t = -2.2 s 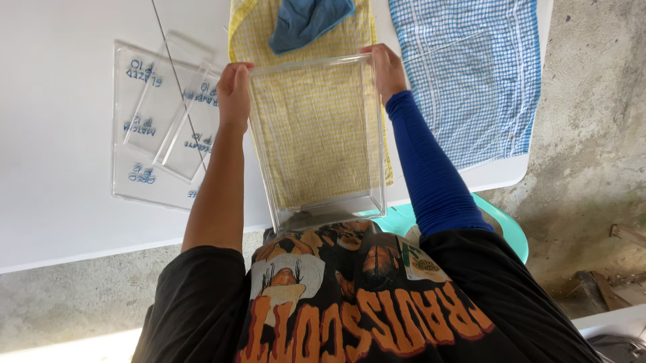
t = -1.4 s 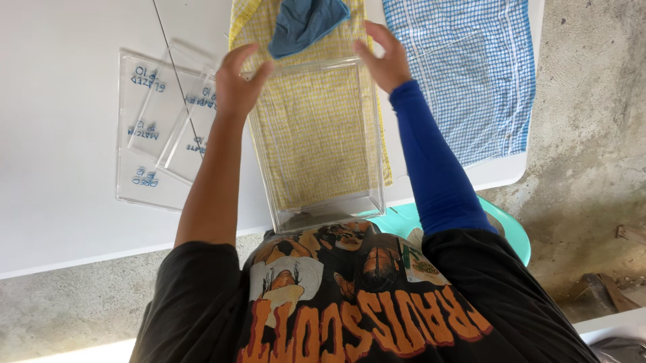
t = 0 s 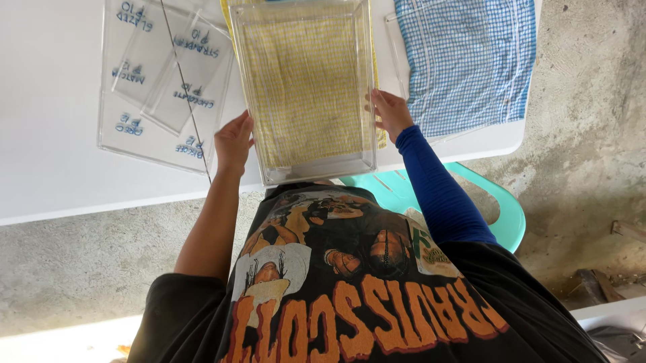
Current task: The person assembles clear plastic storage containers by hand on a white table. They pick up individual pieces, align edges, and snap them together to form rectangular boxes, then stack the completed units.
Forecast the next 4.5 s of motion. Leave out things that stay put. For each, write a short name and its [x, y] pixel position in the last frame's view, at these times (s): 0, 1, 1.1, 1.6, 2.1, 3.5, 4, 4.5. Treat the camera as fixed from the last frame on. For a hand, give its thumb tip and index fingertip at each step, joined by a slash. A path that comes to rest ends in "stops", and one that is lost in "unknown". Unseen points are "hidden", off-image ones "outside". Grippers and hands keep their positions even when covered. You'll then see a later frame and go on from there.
clear plastic box: [308, 91] [308, 65] [308, 67] [305, 72] [306, 73] [307, 77] [305, 73] [312, 72]
left hand: [250, 120]/[250, 113] [268, 106]/[247, 81] [269, 107]/[250, 83] [257, 116]/[255, 109] [258, 131]/[256, 119] [313, 142]/[304, 117] [315, 139]/[312, 136] [258, 100]/[249, 98]
right hand: [373, 93]/[372, 93] [366, 76]/[371, 62] [368, 79]/[372, 67] [374, 94]/[373, 91] [373, 113]/[374, 102] [330, 136]/[343, 103] [323, 137]/[326, 134] [381, 80]/[387, 69]

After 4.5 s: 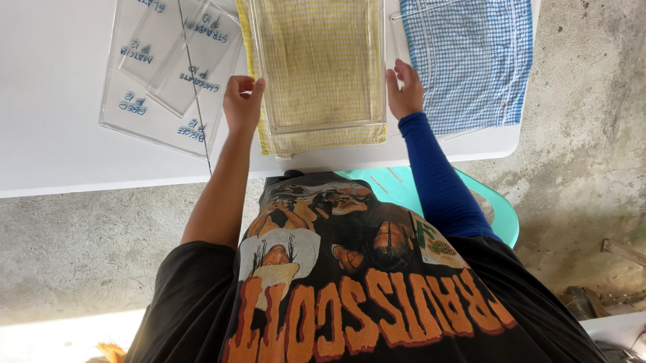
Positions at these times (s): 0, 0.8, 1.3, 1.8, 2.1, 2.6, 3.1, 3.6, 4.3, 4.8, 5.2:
clear plastic box: [321, 61] [317, 52] [321, 51] [325, 55] [326, 48] [342, 59] [320, 64] [327, 86] [336, 86] stops
pair of small clear plastic panels: [180, 52] [180, 52] [180, 52] [180, 52] [180, 52] [180, 52] [180, 52] [180, 52] [199, 52] [201, 56] [182, 66]
left hand: [266, 84]/[257, 82] [255, 65]/[251, 60] [260, 48]/[258, 48] [255, 11]/[254, 13] [260, 19]/[260, 30] [172, 34]/[225, 12] [268, 98]/[255, 74] [272, 110]/[264, 98] [207, 104]/[164, 94] [185, 84]/[173, 95] [155, 103]/[152, 101]
right hand: [387, 74]/[394, 65] [389, 57]/[387, 50] [385, 46]/[383, 44] outside/[390, 7] [396, 13]/[385, 36] [505, 36]/[444, 25] [394, 77]/[396, 60] [389, 89]/[399, 69] [252, 60]/[242, 14] [252, 39]/outside [228, 25]/[225, 13]

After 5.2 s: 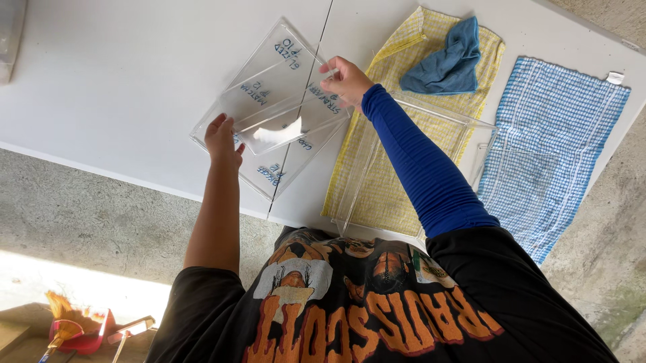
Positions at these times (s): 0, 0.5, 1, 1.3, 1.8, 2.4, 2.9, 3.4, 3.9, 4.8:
clear plastic box: [412, 171] [412, 171] [412, 171] [412, 171] [412, 171] [412, 171] [412, 171] [412, 171] [390, 171] [389, 171]
clear panel with handwritten prices: [273, 109] [271, 103] [273, 102] [269, 98] [274, 127] [444, 151] [395, 181] [388, 168] stops
pair of small clear plastic panels: [283, 109] [405, 22] [423, 44] [411, 69] stops
left hand: [230, 119]/[226, 115] [219, 139]/[196, 140] [212, 143]/[208, 148] [212, 146]/[211, 149] [201, 145]/[202, 146] [347, 126]/[341, 105] [336, 154]/[335, 141] [329, 148]/[329, 136] stops
right hand: [324, 85]/[324, 74] [472, 20]/[481, 1] [465, 44]/[489, 26] [312, 80]/[327, 50] [322, 117]/[326, 114] [424, 237]/[433, 224] [440, 215]/[439, 199] [434, 192]/[437, 179] [426, 190]/[433, 179] [426, 189]/[431, 182]

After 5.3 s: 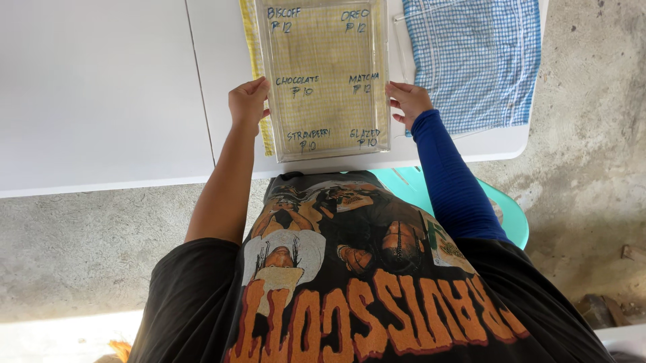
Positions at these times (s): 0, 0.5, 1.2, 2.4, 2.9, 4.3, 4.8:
clear plastic box: [326, 79] [329, 79] [331, 77] [331, 84] [332, 79] [335, 97] [337, 96]
clear panel with handwritten prices: [325, 77] [327, 75] [329, 72] [331, 81] [332, 79] [334, 105] [337, 105]
left hand: [268, 82]/[266, 80] [276, 121]/[268, 110] [287, 142]/[274, 131] [273, 106]/[266, 101] [271, 97]/[268, 87] outside/[268, 4] [309, 9]/[305, 5]
right hand: [387, 86]/[386, 85] [390, 112]/[391, 105] [382, 137]/[389, 124] [398, 87]/[399, 82] [400, 87]/[394, 79] outside [353, 0]/[367, 4]

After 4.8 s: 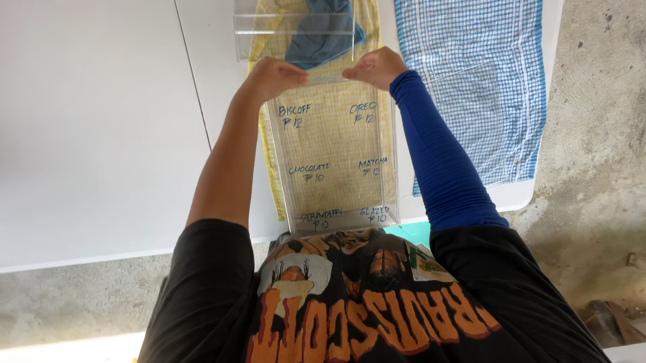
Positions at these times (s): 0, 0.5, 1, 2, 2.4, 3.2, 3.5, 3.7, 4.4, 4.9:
clear plastic box: [333, 159] [334, 167] [331, 165] [320, 121] [332, 114] [339, 129] [344, 145] [343, 152] [369, 119] [345, 157]
clear panel with handwritten prices: [335, 161] [336, 169] [334, 167] [319, 146] [334, 145] [339, 166] [342, 176] [341, 179] [369, 145] [349, 177]
left hand: [306, 85]/[303, 82] [322, 90]/[304, 88] [272, 137]/[270, 137] [257, 147]/[247, 117] [271, 168]/[253, 98] [278, 167]/[273, 127] [282, 163]/[285, 137] [283, 167]/[282, 127] [301, 178]/[274, 95] [328, 140]/[321, 141]
right hand: [343, 77]/[357, 77] [327, 90]/[355, 90] [392, 121]/[391, 123] [375, 154]/[391, 116] [386, 163]/[393, 89] [381, 165]/[391, 97] [376, 168]/[381, 110] [379, 168]/[384, 116] [412, 134]/[415, 119] [379, 114]/[357, 101]

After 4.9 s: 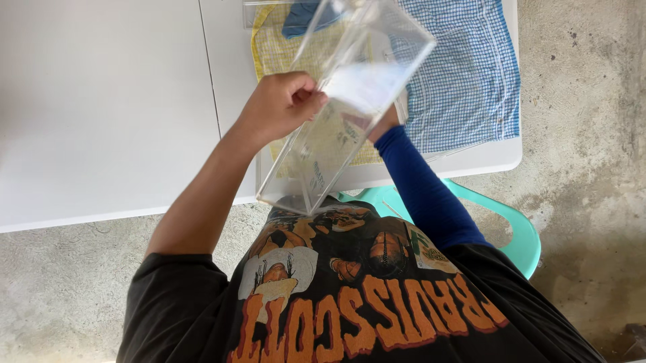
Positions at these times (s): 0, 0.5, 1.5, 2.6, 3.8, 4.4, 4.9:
clear plastic box: [343, 106] [291, 98] [307, 82] [334, 108] [334, 108] [329, 108] [335, 61]
clear panel with handwritten prices: [348, 136] [327, 113] [325, 103] [331, 116] [331, 116] [325, 118] [331, 51]
pair of small clear plastic panels: [295, 12] [295, 12] [295, 12] [295, 12] [323, 139] [322, 72] [316, 68]
left hand: [326, 101]/[319, 104] [317, 86]/[308, 93] [325, 78]/[323, 84] [236, 7]/[224, 9] [271, 127]/[278, 130] [267, 68]/[276, 71] [237, 61]/[252, 54]
right hand: [378, 83]/[356, 73] [340, 117]/[345, 97] [346, 109]/[358, 98] [393, 17]/[396, 6] [380, 132]/[373, 125] [369, 108]/[373, 103] [387, 77]/[397, 52]

